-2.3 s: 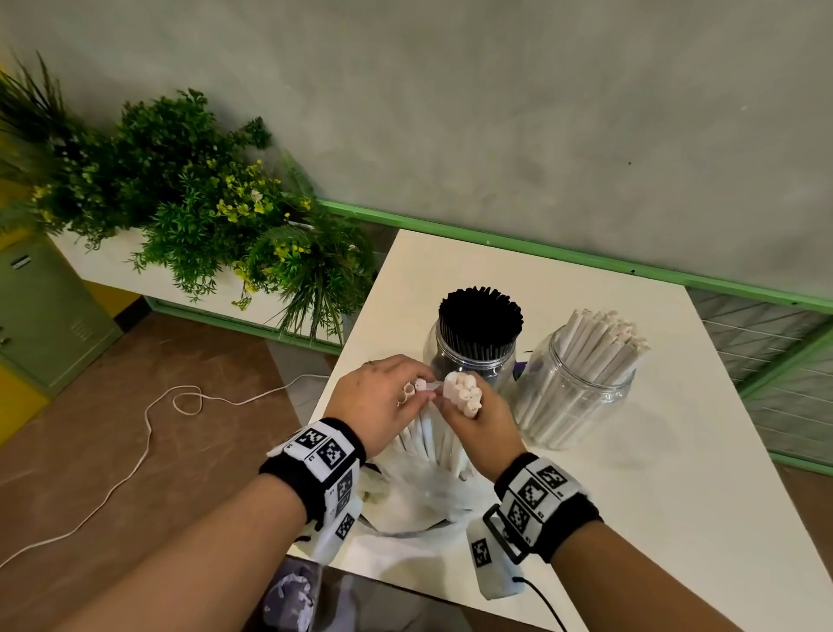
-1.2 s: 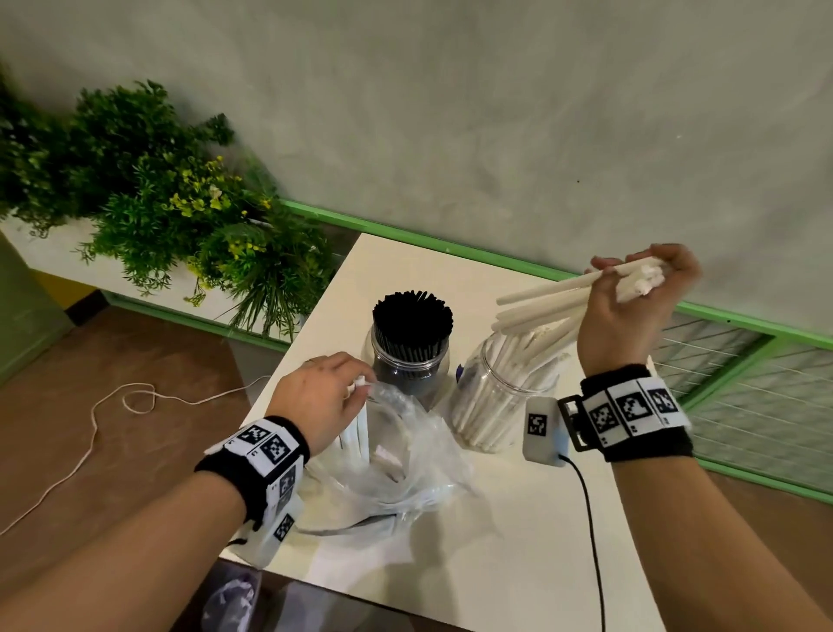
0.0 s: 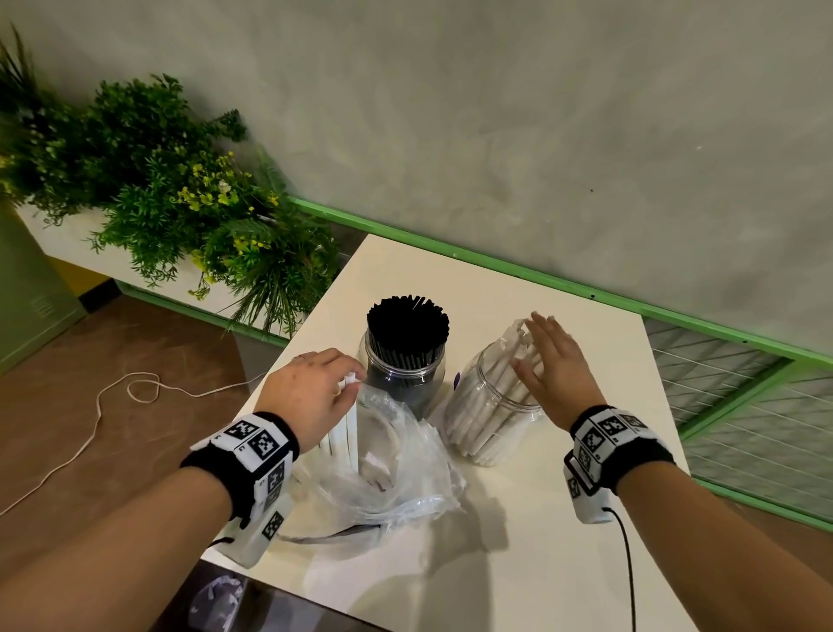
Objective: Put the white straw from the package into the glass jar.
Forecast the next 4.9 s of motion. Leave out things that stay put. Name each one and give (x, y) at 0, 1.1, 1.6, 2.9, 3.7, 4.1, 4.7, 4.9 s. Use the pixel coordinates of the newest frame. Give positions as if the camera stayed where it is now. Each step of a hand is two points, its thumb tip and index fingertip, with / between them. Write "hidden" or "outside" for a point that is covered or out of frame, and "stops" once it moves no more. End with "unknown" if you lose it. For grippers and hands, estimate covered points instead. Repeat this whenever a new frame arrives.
bundle of white wrapped straws: hidden hidden hidden hidden (349, 424) (376, 418) (393, 406) (443, 383)
thick bundle of white wrapped straws: (344, 427) (341, 426) (340, 425) (309, 408) (305, 420) (318, 428) (323, 431) (333, 428)
left hand: (356, 383)/(360, 386) (348, 385)/(354, 380) (352, 380)/(356, 379) (326, 386)/(312, 337) (322, 400)/(331, 350) (337, 400)/(342, 391) (343, 401)/(345, 399) (347, 397)/(351, 394)
right hand: (516, 357)/(529, 321) (510, 360)/(514, 333) (495, 340)/(503, 320) (305, 425)/(342, 362) (317, 418)/(326, 398) (363, 401)/(387, 350) (414, 372)/(424, 343) (472, 342)/(496, 315)

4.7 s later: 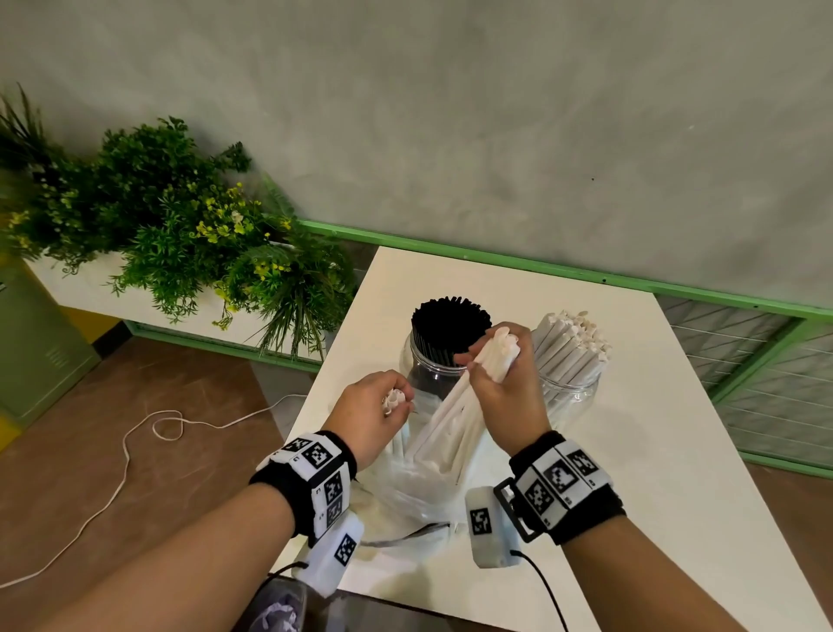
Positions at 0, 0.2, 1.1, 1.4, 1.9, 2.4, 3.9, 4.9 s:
bundle of white wrapped straws: (463, 399) (512, 370) (595, 321) (565, 346) (550, 369) (564, 367) (547, 378) hidden
thick bundle of white wrapped straws: (394, 433) (403, 429) (418, 430) stops
left hand: (408, 402)/(412, 400) (411, 398)/(416, 395) (419, 395)/(428, 393) stops
right hand: (476, 365)/(487, 335) (532, 329)/(558, 299) (595, 290)/(632, 267) (561, 320)/(567, 301) (537, 344)/(534, 339) (570, 341)/(567, 322) (533, 353)/(583, 313) (539, 357)/(557, 289)

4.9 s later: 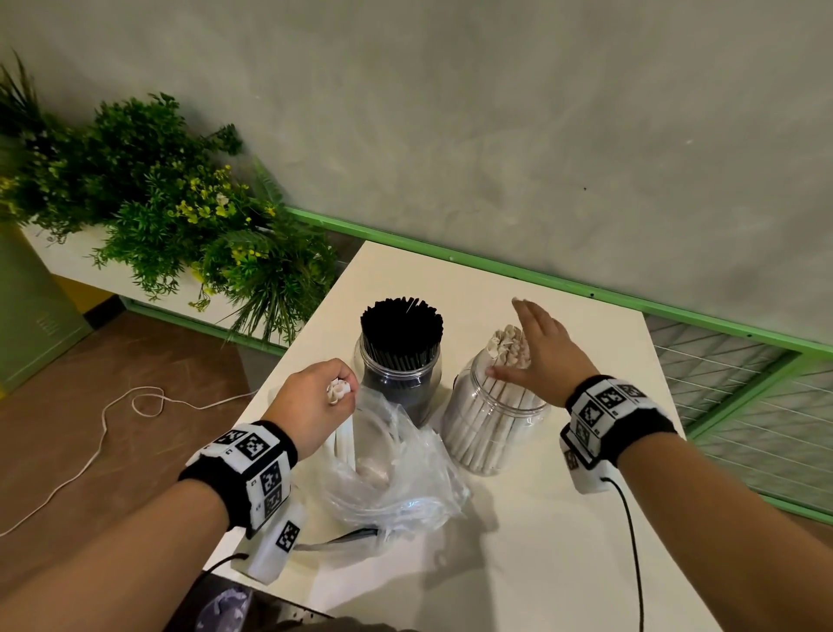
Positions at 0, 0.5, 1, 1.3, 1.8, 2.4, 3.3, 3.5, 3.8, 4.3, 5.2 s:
thick bundle of white wrapped straws: (342, 433) (342, 433) (343, 434) (341, 433) (342, 432) (341, 431) (315, 417) (323, 425) (315, 426) (334, 422) (359, 415)
left hand: (351, 395)/(356, 395) (350, 395)/(356, 393) (351, 396)/(357, 394) (350, 395)/(354, 392) (349, 395)/(355, 394) (349, 393)/(354, 393) (320, 421)/(324, 354) (319, 417)/(328, 366) (295, 417)/(307, 377) (319, 409)/(325, 395) (314, 402)/(322, 377)
right hand: (487, 368)/(516, 299) (490, 351)/(507, 309) (497, 332)/(496, 325) (490, 341)/(488, 333) (480, 360)/(487, 326) (487, 347)/(492, 311) (289, 448)/(326, 394) (293, 436)/(322, 406) (308, 430)/(322, 413) (318, 426)/(326, 404) (334, 418)/(353, 395)

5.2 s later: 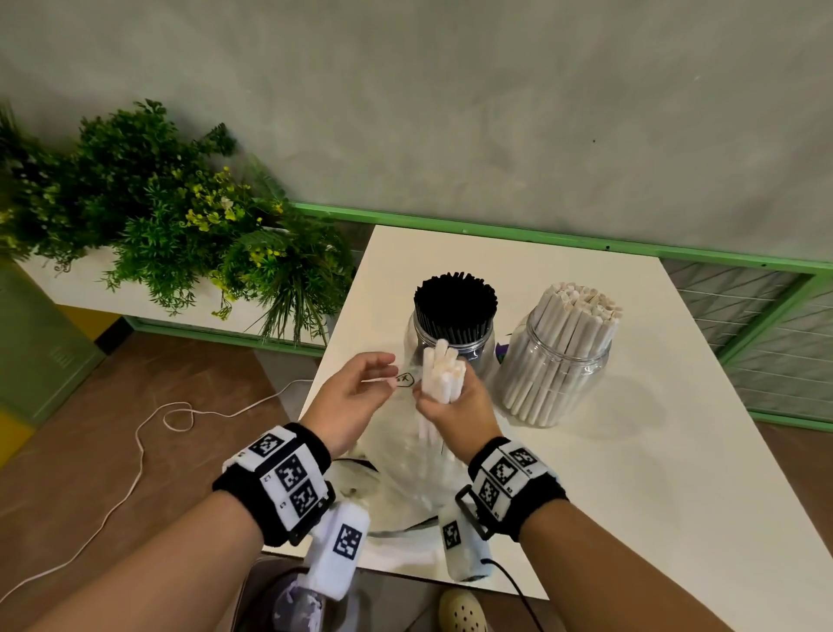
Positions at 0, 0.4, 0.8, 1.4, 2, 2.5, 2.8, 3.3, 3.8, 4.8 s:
thick bundle of white wrapped straws: (437, 391) (462, 362) (479, 353) (625, 263) (636, 277) (615, 279) (610, 284) (596, 302) (598, 315) (599, 322)
left hand: (395, 384)/(397, 360) (465, 444)/(441, 385) (464, 433)/(445, 371) (544, 372)/(523, 315) (551, 352)/(544, 343) (562, 344)/(538, 342) (555, 328)/(547, 326) (585, 313)/(568, 295) (573, 306)/(557, 307) (584, 294)/(587, 271)
right hand: (415, 397)/(427, 373) (444, 351)/(448, 340) (465, 315)/(502, 292) (651, 204)/(701, 174) (663, 217)/(717, 190) (623, 226)/(659, 192) (613, 236)/(644, 205) (595, 257)/(616, 238) (602, 279)/(607, 268) (605, 295)/(615, 286)

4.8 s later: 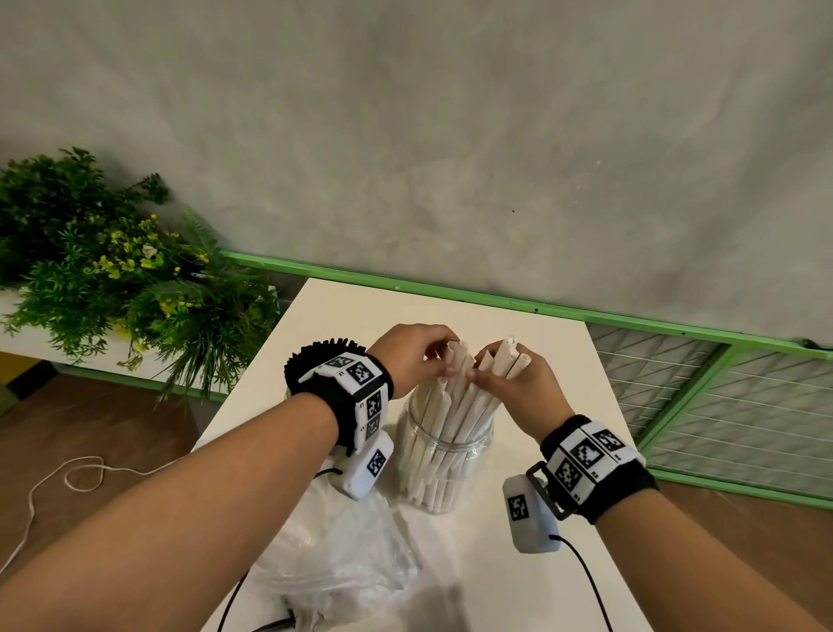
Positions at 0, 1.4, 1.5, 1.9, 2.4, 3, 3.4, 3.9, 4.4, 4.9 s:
thick bundle of white wrapped straws: (465, 401) (462, 410) (460, 410) (456, 416) hidden hidden hidden hidden hidden hidden
left hand: (451, 370)/(458, 346) (455, 379)/(465, 367) (449, 384)/(463, 368) (438, 381)/(445, 355) (427, 388)/(436, 376) (408, 405)/(420, 389) (434, 413)/(410, 371) (452, 340)/(445, 360) (443, 368)/(431, 359) (392, 381)/(398, 371)
right hand: (469, 373)/(480, 364) (480, 377)/(477, 338) (477, 383)/(470, 346) (470, 398)/(478, 346) (460, 402)/(444, 363) (441, 426)/(437, 380) (438, 421)/(467, 353) (430, 423)/(471, 366) (468, 413)/(476, 362) (429, 388)/(434, 354)

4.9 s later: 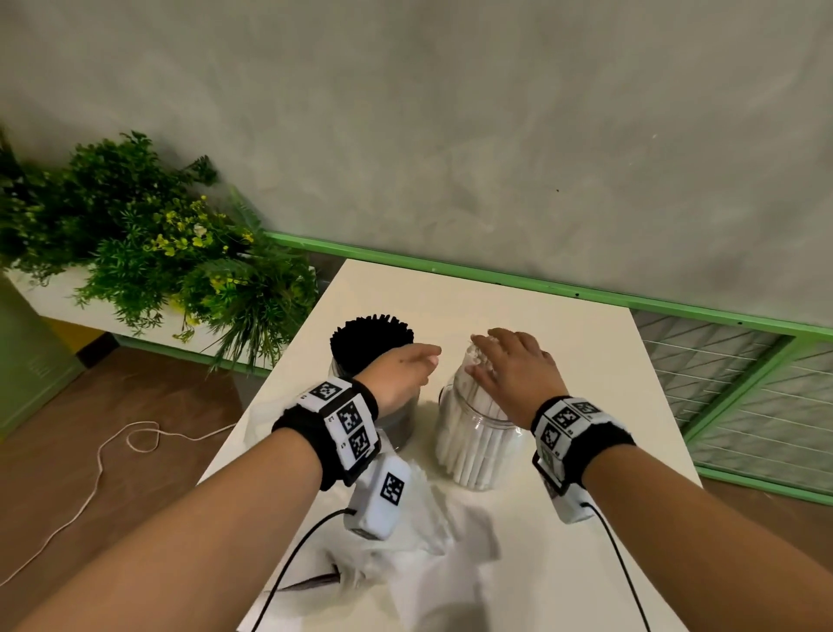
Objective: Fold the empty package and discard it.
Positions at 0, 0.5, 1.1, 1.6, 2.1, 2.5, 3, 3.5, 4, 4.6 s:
translucent plastic package: (364, 502) (364, 502) (348, 460) (378, 478) (370, 489) (361, 396) (370, 394) (388, 413) (369, 409) (340, 389)
left hand: (436, 355)/(441, 347) (275, 384)/(255, 388) (278, 406)/(280, 408) (278, 464)/(286, 450) (338, 435)/(349, 411) (282, 351)/(279, 355) (222, 353)/(205, 355) (292, 366)/(285, 329) (224, 285)/(236, 296) (204, 290)/(218, 297)
right hand: (472, 365)/(476, 332) (415, 488)/(440, 489) (421, 490)/(414, 457) (477, 495)/(463, 418) (443, 439)/(425, 435) (486, 373)/(514, 330) (525, 340)/(528, 350) (506, 348)/(500, 357) (519, 313)/(544, 307) (323, 491)/(402, 418)

